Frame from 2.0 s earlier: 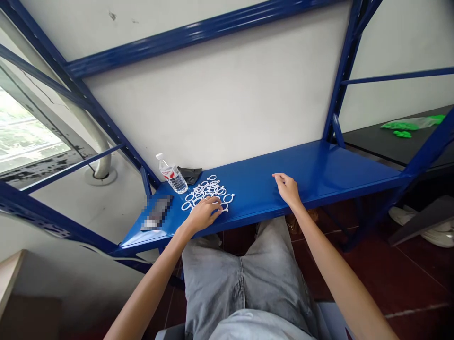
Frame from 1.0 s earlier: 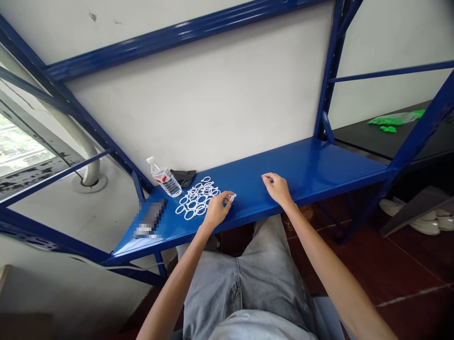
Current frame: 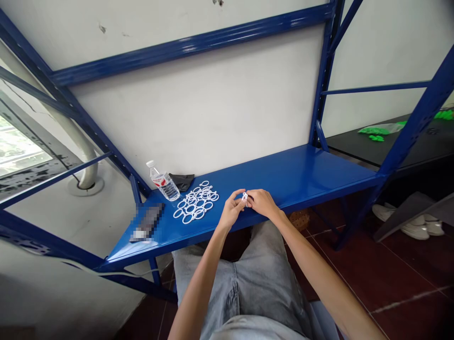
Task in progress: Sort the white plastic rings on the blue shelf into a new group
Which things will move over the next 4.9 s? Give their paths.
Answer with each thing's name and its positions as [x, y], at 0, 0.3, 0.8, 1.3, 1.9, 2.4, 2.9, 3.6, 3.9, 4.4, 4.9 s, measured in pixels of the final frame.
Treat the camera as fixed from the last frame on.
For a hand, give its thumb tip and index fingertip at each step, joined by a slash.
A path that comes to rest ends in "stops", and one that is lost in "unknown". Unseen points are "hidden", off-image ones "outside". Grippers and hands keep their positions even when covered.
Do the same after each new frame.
white plastic ring: [244, 197] [247, 195] [254, 191] [251, 184] stops
white plastic ring: [245, 196] [248, 194] [255, 189] [261, 186] stops
white plastic ring: hidden hidden hidden [218, 194] [237, 196] [226, 196] [222, 196] [236, 205] [237, 204] [230, 200] [269, 187]
white plastic ring: hidden hidden hidden [219, 193] [239, 196] [227, 196] [226, 196] [239, 204] [240, 202] [235, 200] [273, 178]
left hand: [247, 198]/[246, 190] [250, 198]/[248, 187] [230, 199]/[230, 192] [219, 196]/[220, 199] [240, 202]/[241, 203] [228, 198]/[230, 199] [227, 200]/[230, 202] [237, 208]/[241, 214] [238, 206]/[239, 216] [230, 201]/[234, 205] [208, 209]/[208, 204]
right hand: [247, 196]/[247, 201] [249, 193]/[248, 202] [256, 188]/[257, 195] [259, 184]/[256, 180] [238, 196]/[237, 193] [231, 204]/[228, 206] [233, 200]/[229, 197] [238, 203]/[234, 206] [234, 204]/[237, 213] [233, 202]/[236, 206] [270, 183]/[270, 182]

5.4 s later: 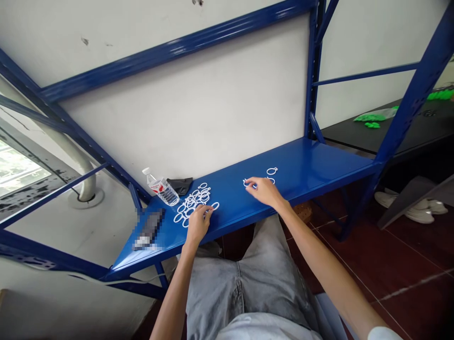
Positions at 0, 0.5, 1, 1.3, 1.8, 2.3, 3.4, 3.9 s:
white plastic ring: [214, 206] [229, 199] [224, 206] [226, 212] [230, 212] [230, 212] [220, 214] [243, 186]
white plastic ring: hidden [214, 213] [221, 211] [223, 214] [226, 209] [227, 207] [216, 212] [241, 185]
left hand: [211, 209]/[215, 209] [214, 213]/[214, 203] [225, 212]/[221, 199] [230, 215]/[226, 207] [226, 212]/[227, 216] [224, 203]/[223, 219] [209, 201]/[217, 214] [210, 209]/[208, 203]
right hand: [248, 187]/[244, 183] [230, 205]/[231, 208] [227, 211]/[226, 213] [230, 217]/[231, 221] [228, 205]/[234, 213] [230, 200]/[239, 212] [226, 204]/[232, 219] [242, 187]/[244, 192]

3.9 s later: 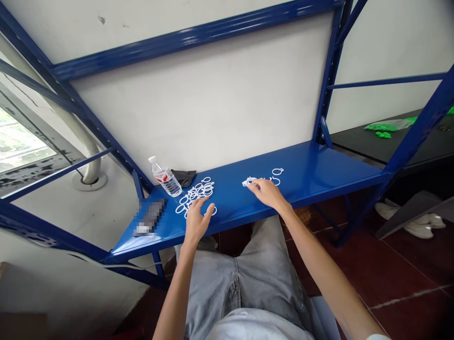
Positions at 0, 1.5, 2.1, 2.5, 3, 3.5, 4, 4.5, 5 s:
white plastic ring: hidden [216, 202] [219, 198] [222, 203] [218, 205] [217, 208] [221, 215] [226, 195] hidden
white plastic ring: hidden [223, 202] [225, 199] [224, 202] [220, 204] [219, 209] [224, 219] [228, 197] hidden
left hand: [214, 203]/[212, 197] [217, 207]/[219, 207] [217, 206]/[219, 199] [215, 202]/[219, 194] [211, 202]/[223, 198] [220, 204]/[221, 215] [212, 212]/[214, 235] [216, 198]/[223, 202] [193, 207]/[194, 206]
right hand: [247, 185]/[249, 190] [222, 199]/[222, 212] [220, 200]/[217, 205] [218, 204]/[218, 213] [214, 209]/[217, 218] [221, 208]/[225, 220] [227, 206]/[235, 221] [231, 191]/[236, 204] [264, 181]/[268, 172]

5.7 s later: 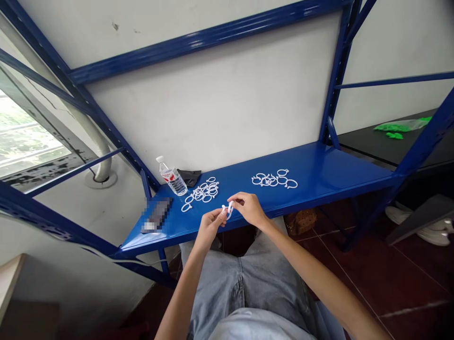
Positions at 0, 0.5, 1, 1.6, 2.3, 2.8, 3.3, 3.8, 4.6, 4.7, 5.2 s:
white plastic ring: [230, 209] [227, 211] [230, 209] [234, 207] [268, 184] hidden hidden hidden hidden hidden hidden
white plastic ring: hidden hidden hidden hidden hidden [230, 204] [232, 206] [229, 206] [234, 201] [235, 203] [277, 182]
left hand: [227, 209]/[229, 215] [228, 214]/[229, 221] [232, 211]/[232, 224] [231, 204]/[233, 211] [209, 203]/[209, 204] [233, 211]/[233, 211] [231, 210]/[226, 209] [233, 208]/[226, 205] [231, 206]/[225, 201] [231, 203]/[226, 198] [221, 203]/[221, 199]
right hand: [230, 202]/[226, 203] [228, 208]/[219, 204] [229, 208]/[229, 212] [233, 205]/[240, 210] [263, 183]/[262, 183] [228, 204]/[228, 210] [231, 206]/[227, 207] [232, 205]/[228, 208] [233, 197]/[234, 210] [234, 199]/[236, 210] [275, 180]/[278, 184]

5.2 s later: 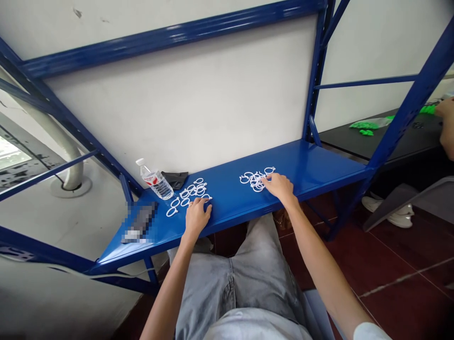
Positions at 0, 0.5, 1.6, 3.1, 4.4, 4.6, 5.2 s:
white plastic ring: hidden hidden hidden hidden hidden [188, 201] [213, 200]
white plastic ring: hidden hidden hidden hidden hidden [190, 200] [216, 200]
left hand: [209, 205]/[209, 200] [215, 203]/[216, 202] [204, 203]/[204, 206] [172, 210]/[176, 207] [192, 200]/[192, 203] [192, 203]/[191, 206] [212, 202]/[213, 205]
right hand: [261, 178]/[265, 182] [244, 188]/[241, 186] [226, 202]/[221, 194] [253, 187]/[253, 189] [235, 190]/[235, 193] [231, 197]/[230, 199] [222, 202]/[218, 195]

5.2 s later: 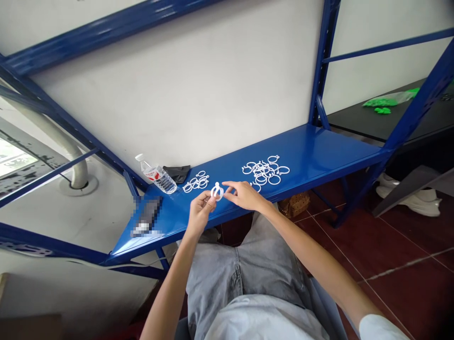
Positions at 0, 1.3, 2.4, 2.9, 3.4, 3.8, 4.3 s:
white plastic ring: hidden hidden hidden [206, 189] [222, 193] [226, 196] [228, 191]
white plastic ring: hidden hidden hidden [209, 188] [224, 192] [229, 198] [232, 191]
left hand: [214, 195]/[216, 198] [223, 196]/[229, 205] [198, 190]/[199, 190] [204, 190]/[207, 192] [222, 193]/[221, 197] [230, 194]/[230, 205] [228, 193]/[232, 198]
right hand: [225, 194]/[220, 187] [225, 192]/[228, 200] [246, 177]/[245, 178] [244, 178]/[242, 179] [231, 192]/[224, 183] [229, 193]/[228, 197] [233, 186]/[235, 194]

